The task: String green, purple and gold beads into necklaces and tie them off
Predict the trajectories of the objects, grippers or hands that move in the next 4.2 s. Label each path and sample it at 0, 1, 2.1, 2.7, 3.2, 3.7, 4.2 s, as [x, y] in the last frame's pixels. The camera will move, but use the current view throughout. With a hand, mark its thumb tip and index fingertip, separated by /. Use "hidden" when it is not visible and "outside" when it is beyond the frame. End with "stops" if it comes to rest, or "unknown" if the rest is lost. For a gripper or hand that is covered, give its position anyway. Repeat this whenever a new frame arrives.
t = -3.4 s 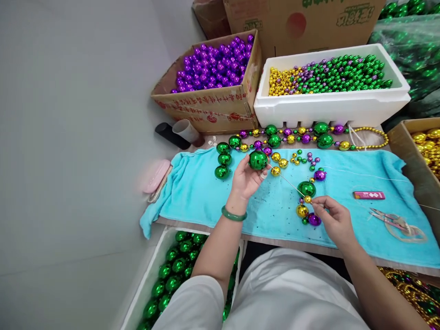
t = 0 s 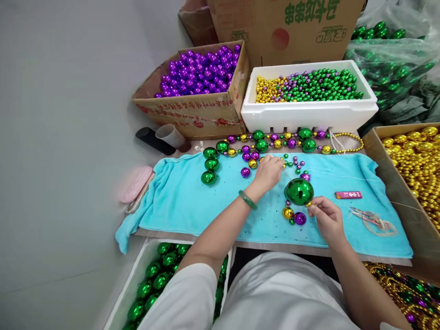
long threading needle: hidden [282, 177] [271, 183] [260, 160] [247, 132] [258, 176] [271, 194]
partly strung bead necklace: [292, 201] [292, 201] [292, 201] [292, 201] [269, 195] [276, 192] [278, 183]
small gold bead: [309, 204] [306, 199] [292, 201] [263, 192] hidden hidden hidden
large green bead: [299, 192] [294, 187] [279, 190] [254, 183] [254, 190] [258, 185] [254, 183]
small purple bead: hidden [269, 161] [258, 172] [250, 175] [255, 178] [261, 182] hidden
left hand: [283, 168]/[284, 165] [266, 160]/[269, 156] [262, 177]/[252, 158] [249, 160]/[262, 158] [255, 136]/[266, 134] [272, 193]/[271, 170] [263, 187]/[265, 175]
right hand: [311, 207]/[309, 207] [311, 203]/[309, 205] [296, 205]/[296, 208] [265, 194]/[264, 192] [251, 181]/[250, 180] [254, 167]/[259, 170] [292, 155]/[298, 160]

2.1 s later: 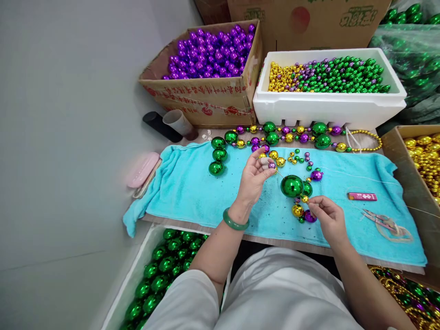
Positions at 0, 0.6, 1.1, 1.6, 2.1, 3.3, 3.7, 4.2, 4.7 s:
long threading needle: [283, 178] [276, 153] [267, 120] [273, 170] [289, 191] hidden [389, 125] [364, 139] [309, 178]
partly strung bead necklace: [306, 190] [306, 190] [285, 191] [289, 188] [292, 179] [285, 177] stops
small gold bead: [305, 198] [273, 187] hidden hidden hidden hidden hidden hidden hidden
large green bead: [291, 186] [265, 177] [267, 184] [271, 179] [266, 177] hidden hidden [242, 175] [242, 175]
small purple bead: [272, 166] [261, 168] [266, 172] [273, 177] hidden hidden hidden hidden hidden
left hand: [275, 171]/[266, 150] [268, 152]/[280, 151] [281, 125]/[292, 123] [285, 189]/[284, 165] [275, 182]/[278, 169] [253, 190]/[261, 178] [267, 170]/[269, 164] [277, 170]/[279, 166] [275, 163]/[274, 152]
right hand: [309, 203]/[308, 206] [276, 189]/[274, 187] [264, 175]/[262, 174] [270, 160]/[274, 164] [319, 149]/[324, 155] outside [378, 181]/[376, 179] [363, 184]/[361, 183] [318, 195]/[317, 195]

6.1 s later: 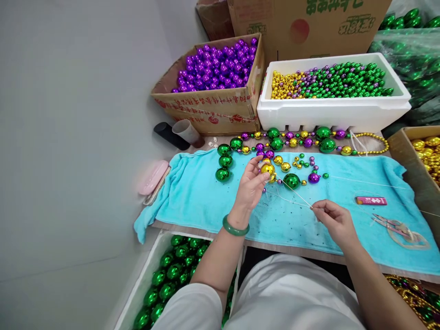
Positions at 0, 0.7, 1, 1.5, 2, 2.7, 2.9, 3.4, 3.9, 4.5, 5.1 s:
long threading needle: [296, 193] [295, 193] [296, 193] [301, 182] [319, 177] [302, 181] [301, 181] [308, 175] [331, 154] [321, 162] [303, 175]
medium gold bead: [267, 171] [273, 175] [274, 176] [312, 193] [330, 193] [315, 194] [315, 195] [319, 191] [342, 182] [336, 187] [317, 190]
small green bead: hidden hidden hidden hidden hidden [282, 158] [282, 158] [313, 183] [337, 172] [330, 178] [309, 181]
small purple bead: hidden hidden hidden hidden hidden hidden hidden hidden hidden [312, 140] [286, 149]
left hand: [270, 174]/[263, 158] [277, 182]/[267, 160] [278, 182]/[269, 162] [292, 162]/[295, 158] [305, 153]/[309, 150] [282, 158]/[282, 153] [281, 159]/[280, 152] [277, 153]/[277, 144] [303, 153]/[303, 153] [307, 141]/[312, 138] [283, 147]/[288, 143]
right hand: [313, 209]/[312, 212] [314, 207]/[312, 210] [312, 207]/[311, 210] [318, 202]/[317, 203] [336, 204]/[334, 204] [325, 204]/[323, 207] [324, 205]/[322, 208] [326, 200]/[323, 202] [345, 195]/[343, 195] [343, 199]/[341, 200] [326, 200]/[324, 203]

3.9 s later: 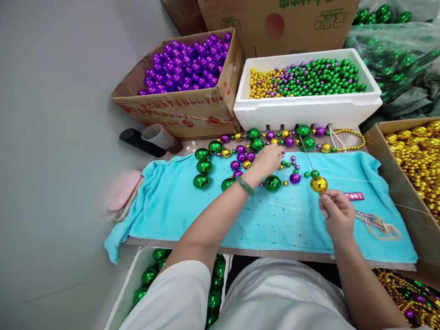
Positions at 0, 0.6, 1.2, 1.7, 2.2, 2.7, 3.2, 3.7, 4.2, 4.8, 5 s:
long threading needle: [307, 156] [299, 164] [281, 179] [286, 178] [294, 163] [299, 164] [299, 163] [301, 166] [286, 176] [270, 187] [269, 190]
medium gold bead: [319, 184] [315, 189] [296, 193] [302, 192] [311, 188] [315, 187] [315, 188] [317, 190] [301, 191] [284, 199] [283, 201]
small green bead: [314, 174] [308, 180] [288, 185] [295, 183] [305, 179] [309, 177] [309, 179] [311, 180] [293, 183] [277, 192] [275, 193]
small purple bead: hidden [289, 142] [260, 154] [262, 163] [293, 169] hidden hidden hidden hidden hidden hidden
left hand: [282, 156]/[283, 155] [284, 144]/[288, 141] [257, 153]/[262, 149] [263, 163]/[266, 158] [290, 170]/[297, 169] [289, 169]/[297, 163] [289, 171]/[297, 167] [235, 160]/[233, 161] [239, 167]/[231, 163] [228, 160]/[235, 161] [231, 162]/[240, 164]
right hand: [322, 197]/[321, 197] [321, 201]/[319, 201] [304, 204]/[303, 206] [309, 204]/[309, 204] [318, 200]/[317, 202] [321, 198]/[320, 199] [319, 200]/[320, 200] [321, 201]/[322, 202] [307, 202]/[308, 203] [293, 208]/[293, 211] [291, 210]/[291, 212]

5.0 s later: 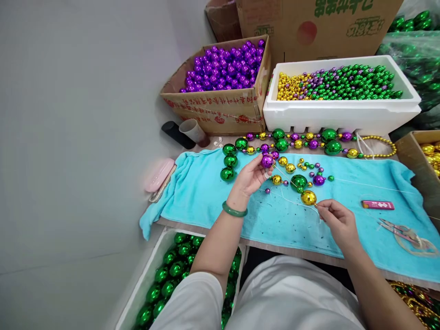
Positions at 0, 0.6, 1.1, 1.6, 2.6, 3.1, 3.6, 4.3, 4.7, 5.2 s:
long threading needle: [295, 186] [295, 186] [298, 185] [311, 181] [330, 159] [314, 172] [279, 187] [279, 187] [291, 185] [294, 177]
medium gold bead: [309, 198] [309, 198] [312, 197] [318, 193] [347, 192] [337, 200] [308, 207] [308, 207] [308, 203] [306, 203]
small green bead: [300, 190] [301, 190] [305, 190] [315, 184] [344, 181] [330, 190] [298, 200] [298, 200] [301, 195] [303, 196]
medium purple bead: [267, 161] [280, 170] [286, 173] [313, 174] [336, 170] [320, 179] [287, 192] [287, 191] [293, 187] [296, 187]
small gold bead: hidden hidden hidden hidden [306, 148] [255, 142] [265, 175] [263, 175] [286, 179] [290, 179]
left hand: [262, 155]/[270, 158] [280, 168]/[282, 161] [287, 175]/[289, 164] [313, 178]/[316, 166] [307, 155]/[310, 153] [252, 141]/[256, 138] [262, 174]/[263, 170] [261, 174]/[262, 169] [286, 185]/[283, 182] [295, 174]/[294, 176]
right hand: [318, 207]/[317, 209] [318, 207]/[317, 209] [322, 207]/[321, 209] [325, 200]/[323, 202] [355, 201]/[353, 202] [345, 210]/[345, 210] [318, 216]/[318, 217] [317, 216]/[317, 218] [315, 211]/[316, 213] [314, 210]/[313, 210]

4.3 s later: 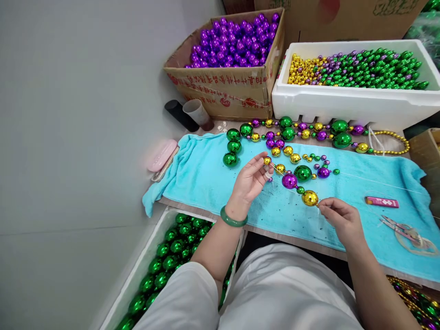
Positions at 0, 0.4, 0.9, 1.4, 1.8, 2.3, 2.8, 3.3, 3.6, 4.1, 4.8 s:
long threading needle: [282, 175] [294, 174] [299, 166] [320, 148] [308, 170] [299, 188] [299, 193] [299, 192] [298, 190] [298, 190] [299, 187]
medium gold bead: [310, 198] [310, 194] [308, 194] [316, 185] [311, 191] stops
small green bead: [300, 190] [305, 186] [306, 187] [313, 192] [319, 197] hidden hidden hidden hidden hidden hidden
medium purple bead: [289, 181] [295, 176] [297, 177] [305, 192] [311, 205] stops
small gold bead: [267, 161] [291, 167] [294, 168] [300, 189] [307, 215] stops
large green bead: [230, 159] [230, 159] [230, 159] [230, 159] [226, 155] [253, 161] [254, 160] [259, 162] [273, 170] [274, 171] [299, 189]
left hand: [265, 160]/[267, 155] [291, 173]/[287, 170] [301, 162]/[300, 163] [327, 136]/[327, 136] [245, 155]/[240, 149] [249, 158]/[251, 152] [245, 151]/[260, 156] [248, 152]/[266, 159] [265, 162]/[274, 165] [267, 166]/[277, 161] [296, 182]/[302, 178]
right hand: [319, 207]/[318, 209] [317, 202]/[318, 204] [316, 201]/[315, 201] [326, 184]/[321, 182] [340, 194]/[337, 190] [313, 202]/[311, 203] [314, 207]/[312, 209] [314, 208]/[312, 209] [312, 205]/[310, 207] [313, 204]/[312, 206] [306, 201]/[306, 202]

